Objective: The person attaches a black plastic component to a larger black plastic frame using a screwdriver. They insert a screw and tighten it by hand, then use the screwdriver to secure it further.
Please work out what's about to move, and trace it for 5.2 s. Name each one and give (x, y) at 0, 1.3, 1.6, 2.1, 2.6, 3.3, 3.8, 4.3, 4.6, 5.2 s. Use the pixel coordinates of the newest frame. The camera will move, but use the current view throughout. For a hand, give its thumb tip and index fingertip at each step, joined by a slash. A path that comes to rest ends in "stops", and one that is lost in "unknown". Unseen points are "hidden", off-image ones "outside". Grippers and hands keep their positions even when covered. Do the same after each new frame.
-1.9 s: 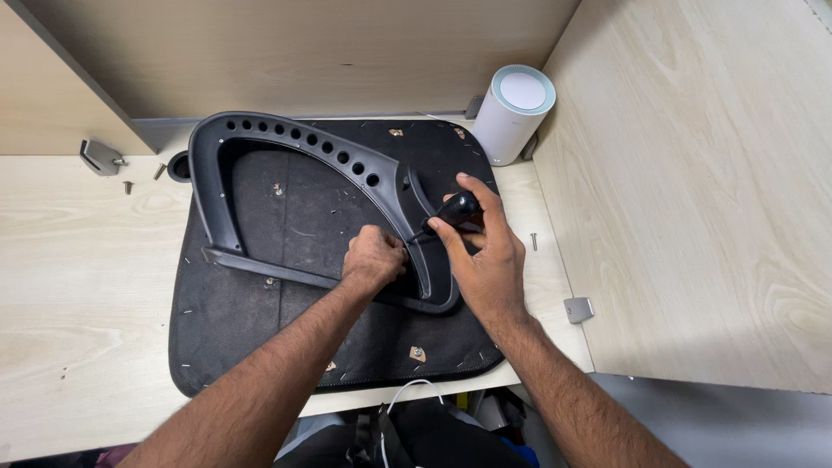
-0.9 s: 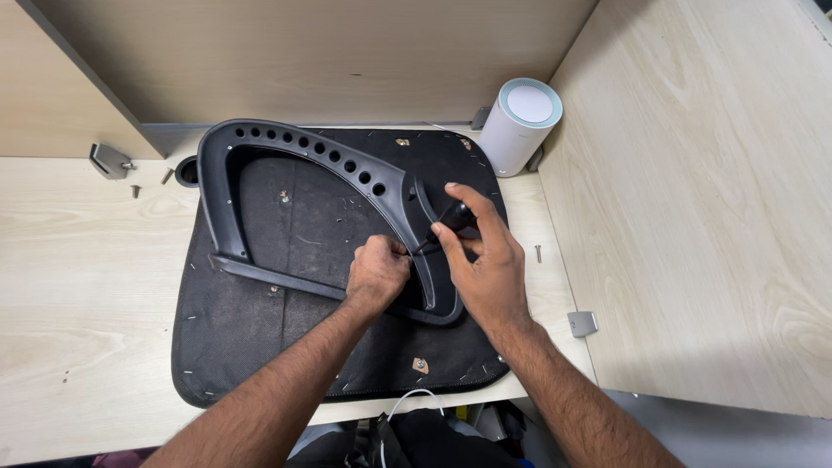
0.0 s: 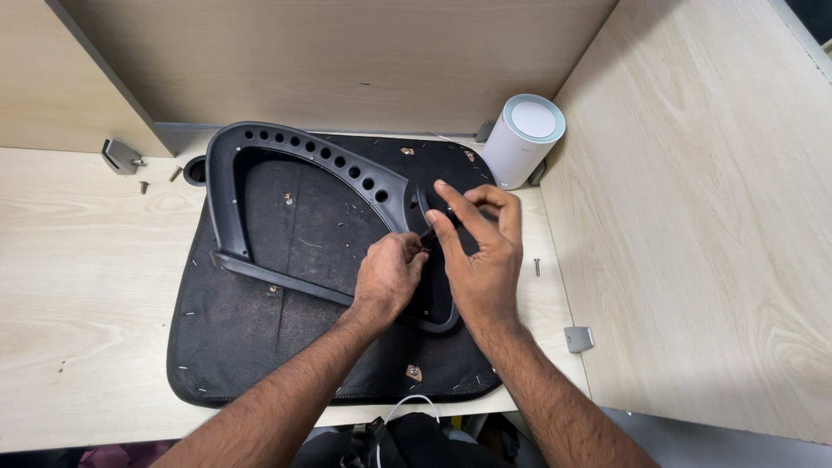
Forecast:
black-handled screwdriver: (443, 226) (434, 218) (440, 216) (452, 218) (440, 213) stops
left hand: (423, 257)/(420, 253) (436, 236)/(429, 208) (437, 239)/(427, 206) (435, 230)/(442, 202) (438, 230)/(428, 201) (438, 231)/(428, 206) (437, 223)/(430, 195) (433, 225)/(427, 202) (432, 228)/(425, 205) (436, 228)/(431, 200)

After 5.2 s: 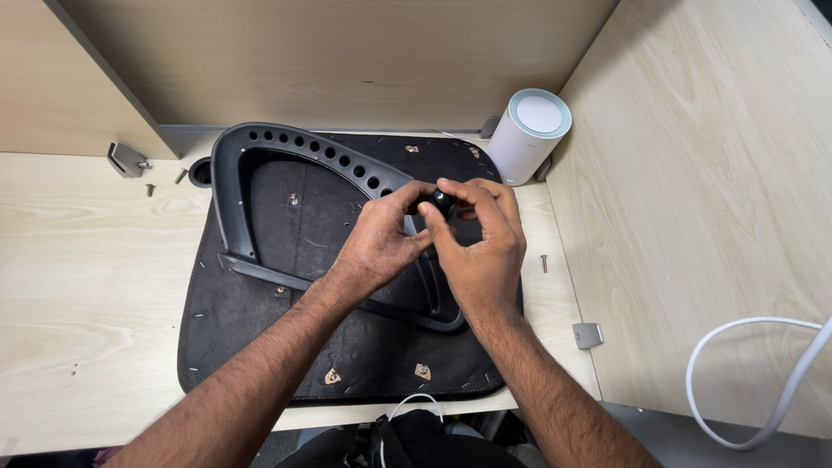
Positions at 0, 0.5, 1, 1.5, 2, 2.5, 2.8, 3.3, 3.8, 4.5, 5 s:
right hand: (429, 211)/(442, 187) (430, 214)/(441, 192) (439, 222)/(447, 190) (447, 224)/(449, 191) (447, 218)/(453, 189) (450, 213)/(460, 186) (442, 213)/(452, 193) (435, 215)/(446, 190) (439, 215)/(445, 190) (446, 211)/(449, 180) (447, 209)/(451, 179)

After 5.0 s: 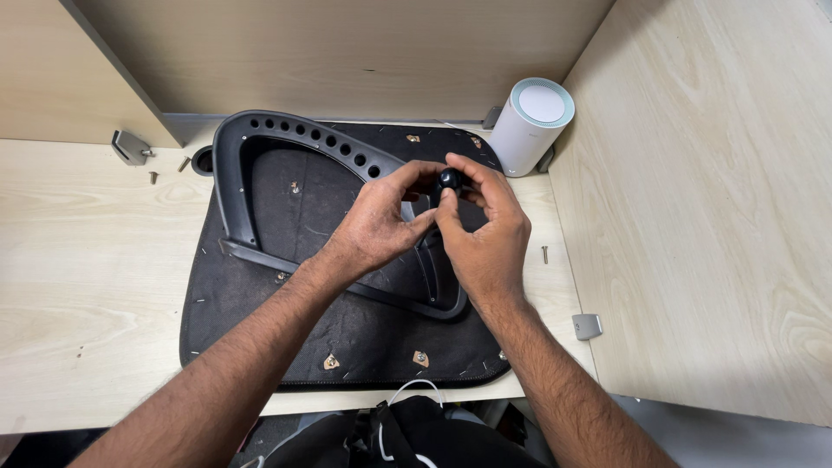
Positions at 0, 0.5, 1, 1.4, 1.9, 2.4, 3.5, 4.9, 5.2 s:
black-handled screwdriver: (446, 183) (446, 187) (446, 186) (449, 186) (447, 187) (442, 190) (446, 195) (476, 196) (477, 192)
black plastic armrest frame with holes: (352, 162) (352, 162) (352, 162) (352, 162) (352, 162) (352, 162) (352, 162) (369, 174) (369, 175)
left hand: (444, 206)/(442, 173) (445, 207)/(445, 175) (445, 204)/(441, 180) (449, 204)/(446, 176) (449, 205)/(437, 175) (449, 204)/(439, 169) (434, 212)/(440, 180) (416, 244)/(414, 246) (413, 246)/(408, 250)
right hand: (445, 195)/(450, 164) (442, 195)/(447, 164) (443, 198)/(449, 166) (450, 195)/(450, 167) (447, 198)/(449, 169) (444, 201)/(444, 171) (451, 204)/(453, 170) (477, 194)/(497, 163) (477, 193)/(499, 162)

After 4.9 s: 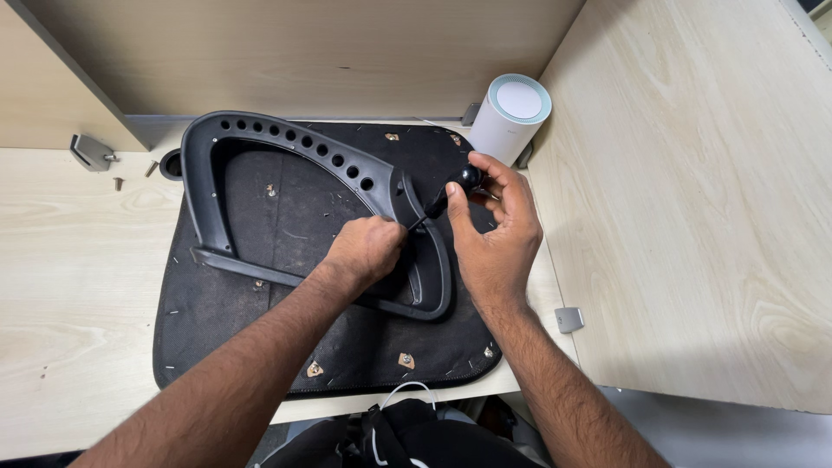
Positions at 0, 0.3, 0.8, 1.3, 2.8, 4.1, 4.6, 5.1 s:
black-handled screwdriver: (451, 192) (452, 189) (454, 189) (443, 200) (413, 197) (415, 203) stops
left hand: (395, 243)/(393, 244) (393, 244)/(387, 249) (394, 254)/(385, 251) (394, 244)/(393, 241) (409, 242)/(400, 233) stops
right hand: (452, 190)/(471, 159) (452, 190)/(473, 158) (458, 188)/(481, 155) (443, 197)/(461, 169) (420, 208)/(416, 169) (407, 215)/(414, 179) (411, 220)/(414, 182) (430, 223)/(422, 179)

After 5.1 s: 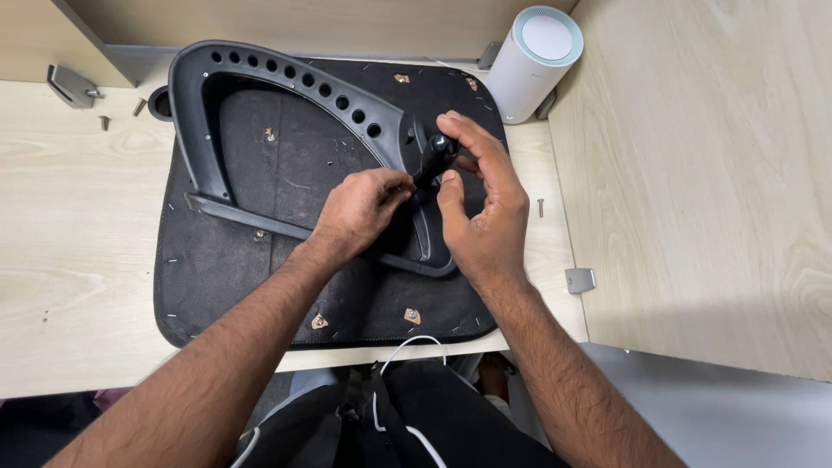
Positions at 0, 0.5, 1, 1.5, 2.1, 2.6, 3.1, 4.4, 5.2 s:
black-handled screwdriver: (437, 156) (440, 159) (447, 157) (458, 149) (445, 151) (430, 118) (449, 131) (455, 129) (446, 133)
left hand: (407, 194)/(412, 186) (409, 226)/(403, 199) (383, 265)/(379, 235) (405, 254)/(405, 225) (437, 181)/(438, 154) (437, 164)/(429, 141) (451, 156)/(452, 122) (453, 158)/(448, 124) (453, 162)/(446, 133)
right hand: (448, 177)/(444, 124) (445, 172)/(452, 129) (435, 167)/(451, 132) (448, 156)/(465, 123) (455, 150)/(450, 96) (419, 181)/(437, 174) (422, 180)/(430, 169) (426, 178)/(441, 166) (429, 175)/(438, 165)

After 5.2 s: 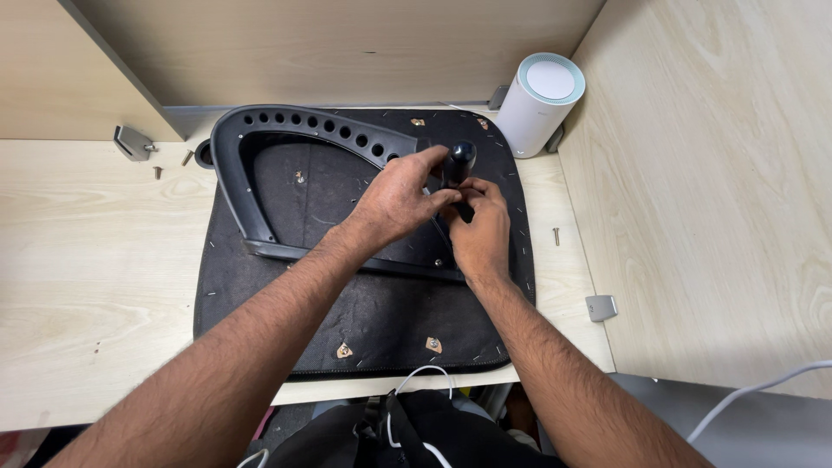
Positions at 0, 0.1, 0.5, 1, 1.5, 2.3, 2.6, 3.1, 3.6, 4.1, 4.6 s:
black-handled screwdriver: (456, 168) (458, 165) (451, 167) (446, 156) (467, 150) (516, 156) (513, 154) (513, 153) (509, 130) (505, 141) (506, 140)
black plastic armrest frame with holes: (352, 144) (352, 144) (352, 144) (352, 144) (352, 144) (370, 148) stops
left hand: (464, 192)/(456, 167) (455, 195)/(447, 177) (460, 197)/(441, 176) (457, 190)/(437, 176) (457, 175)/(458, 155) (430, 218)/(427, 211) (428, 217)/(423, 213) (432, 220)/(423, 218) (433, 219)/(424, 217) (429, 221)/(421, 218) (441, 219)/(431, 216)
right hand: (444, 207)/(452, 197) (447, 206)/(448, 195) (444, 206)/(453, 196) (442, 202)/(448, 198) (463, 199)/(457, 188) (483, 175)/(482, 167) (479, 176)/(477, 167) (476, 173)/(475, 164) stops

